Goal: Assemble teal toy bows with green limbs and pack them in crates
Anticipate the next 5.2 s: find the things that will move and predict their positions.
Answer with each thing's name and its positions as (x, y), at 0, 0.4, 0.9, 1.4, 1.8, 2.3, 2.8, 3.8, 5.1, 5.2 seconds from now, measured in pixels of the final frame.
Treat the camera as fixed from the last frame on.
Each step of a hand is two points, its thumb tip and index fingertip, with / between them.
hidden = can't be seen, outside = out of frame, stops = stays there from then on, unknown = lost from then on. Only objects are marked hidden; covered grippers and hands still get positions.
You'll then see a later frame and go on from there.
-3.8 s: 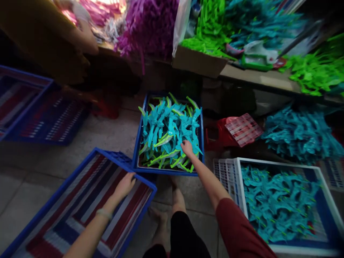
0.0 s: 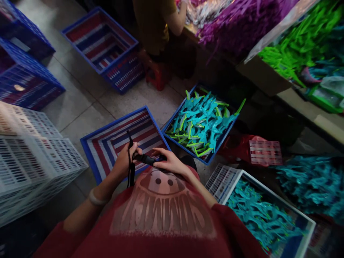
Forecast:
left hand: (141, 143)/(140, 146) (121, 173)/(124, 162) (135, 185)/(142, 182) (137, 193)/(143, 184) (120, 185)/(129, 189) (110, 187)/(115, 198) (117, 186)/(123, 185) (129, 203)/(133, 199) (108, 223)/(113, 220) (105, 223)/(109, 220)
right hand: (151, 166)/(150, 150) (144, 171)/(140, 166) (140, 180)/(139, 172) (139, 189)/(136, 185) (128, 184)/(129, 184) (119, 193)/(122, 189) (122, 186)/(126, 184) (142, 188)/(149, 186) (117, 239)/(120, 225) (114, 239)/(118, 225)

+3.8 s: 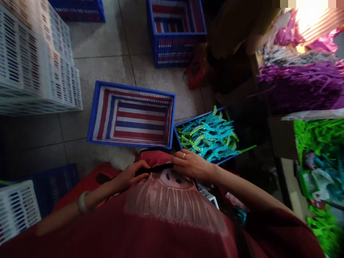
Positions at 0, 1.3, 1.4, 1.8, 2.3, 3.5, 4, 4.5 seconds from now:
left hand: (147, 174)/(148, 172) (115, 179)/(116, 178) (113, 177)/(114, 176) (111, 167)/(108, 166) (136, 173)/(141, 160) unknown
right hand: (173, 170)/(177, 171) (116, 198)/(120, 187) (115, 196)/(119, 185) (132, 178)/(128, 176) (140, 159)/(140, 155) (139, 166)/(137, 163) (138, 167)/(135, 161) (141, 160)/(142, 160)

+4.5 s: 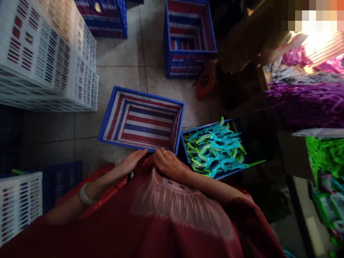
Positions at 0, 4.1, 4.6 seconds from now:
right hand: (155, 158)/(155, 158) (200, 185)/(203, 191) unknown

